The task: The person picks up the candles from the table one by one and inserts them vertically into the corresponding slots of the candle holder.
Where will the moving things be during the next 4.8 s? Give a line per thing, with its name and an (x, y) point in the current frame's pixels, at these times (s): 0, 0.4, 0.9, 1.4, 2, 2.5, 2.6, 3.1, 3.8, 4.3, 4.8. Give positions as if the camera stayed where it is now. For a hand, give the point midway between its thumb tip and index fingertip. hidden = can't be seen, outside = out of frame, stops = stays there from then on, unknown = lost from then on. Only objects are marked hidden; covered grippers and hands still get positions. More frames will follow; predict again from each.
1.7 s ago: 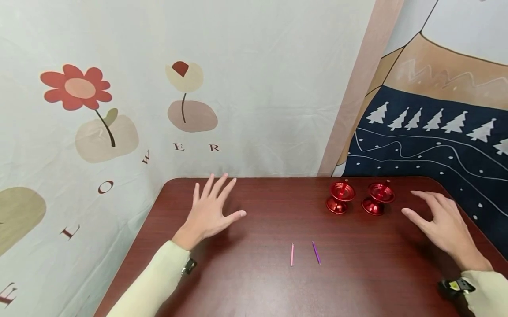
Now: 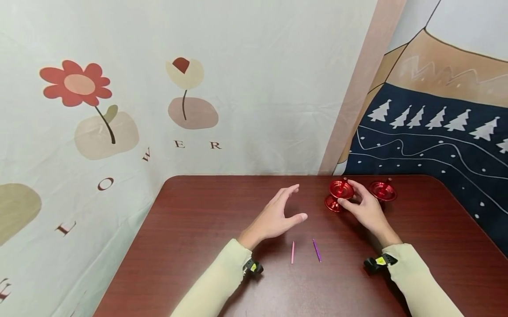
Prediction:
red metal candle holder: (339, 195) (332, 197) (320, 203) (310, 212) (304, 219) stops
thin purple candle: (317, 251) (317, 251) (317, 251) (317, 251) (317, 251) (317, 251) (317, 251) (319, 252) (318, 247) (322, 237) (329, 222)
left hand: (296, 200) (298, 201) (295, 201) (293, 202) (298, 208) (300, 214) stops
right hand: (338, 189) (333, 193) (320, 199) (310, 209) (305, 215) (314, 234) (313, 242) (312, 252) (319, 254) (320, 243) (321, 224)

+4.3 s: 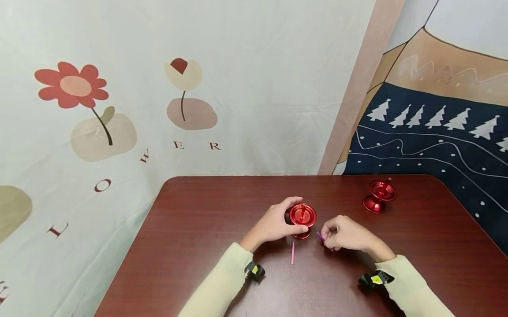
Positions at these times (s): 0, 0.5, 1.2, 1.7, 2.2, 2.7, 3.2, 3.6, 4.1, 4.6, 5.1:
red metal candle holder: (302, 219) (303, 219) (307, 221) (310, 224) (310, 223) (310, 224) (310, 224) (310, 225) (308, 223) (302, 221) (291, 219)
thin purple candle: (321, 238) (329, 222) (323, 204) (320, 201) (318, 202) (316, 203) (315, 204) (315, 204) (312, 205) (305, 202) (293, 200)
left hand: (298, 214) (299, 214) (304, 217) (307, 220) (308, 221) (308, 221) (308, 221) (308, 221) (305, 220) (298, 217) (288, 215)
right hand: (320, 244) (321, 225) (316, 205) (314, 203) (312, 204) (310, 205) (308, 206) (309, 207) (316, 201) (317, 203) (329, 195)

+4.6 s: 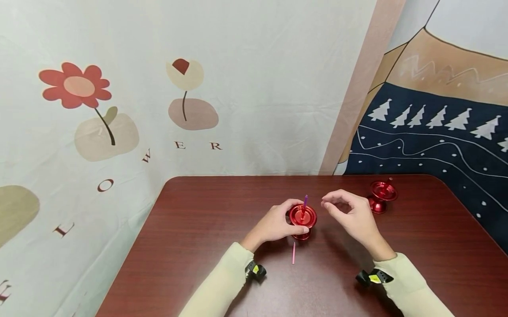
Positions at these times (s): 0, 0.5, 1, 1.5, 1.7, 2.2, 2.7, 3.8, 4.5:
red metal candle holder: (302, 220) (292, 218) (289, 217) stops
red metal candle holder: (382, 195) (382, 195) (382, 195) (382, 195) (382, 195) (381, 196) (382, 197) (368, 204) (354, 211)
thin purple candle: (306, 202) (294, 199) (289, 198) stops
left hand: (299, 217) (289, 215) (285, 213) (284, 200) (282, 191) (283, 188) (307, 208) (318, 224) (320, 227)
right hand: (318, 203) (330, 195) (358, 181) (390, 169) (388, 172) (379, 183) (378, 187) (359, 196) (343, 204)

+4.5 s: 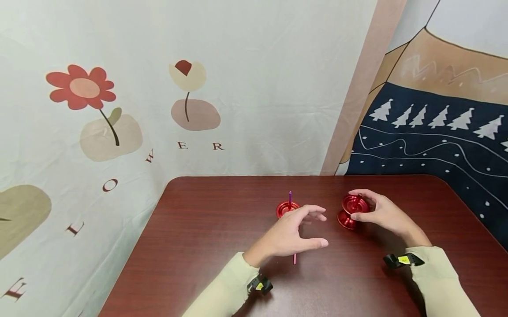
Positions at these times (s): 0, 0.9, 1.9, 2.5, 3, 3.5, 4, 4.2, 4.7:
red metal candle holder: (353, 210) (335, 217) (331, 219) stops
thin pink candle: (294, 258) (295, 254) (297, 248) (305, 245) (319, 232) (324, 222) (328, 213) (329, 210) (332, 203)
left hand: (320, 227) (297, 253) (283, 257) (294, 254) (309, 238) (317, 227) (322, 218) (323, 215) (327, 206)
right hand: (344, 204) (326, 212) (323, 215) stops

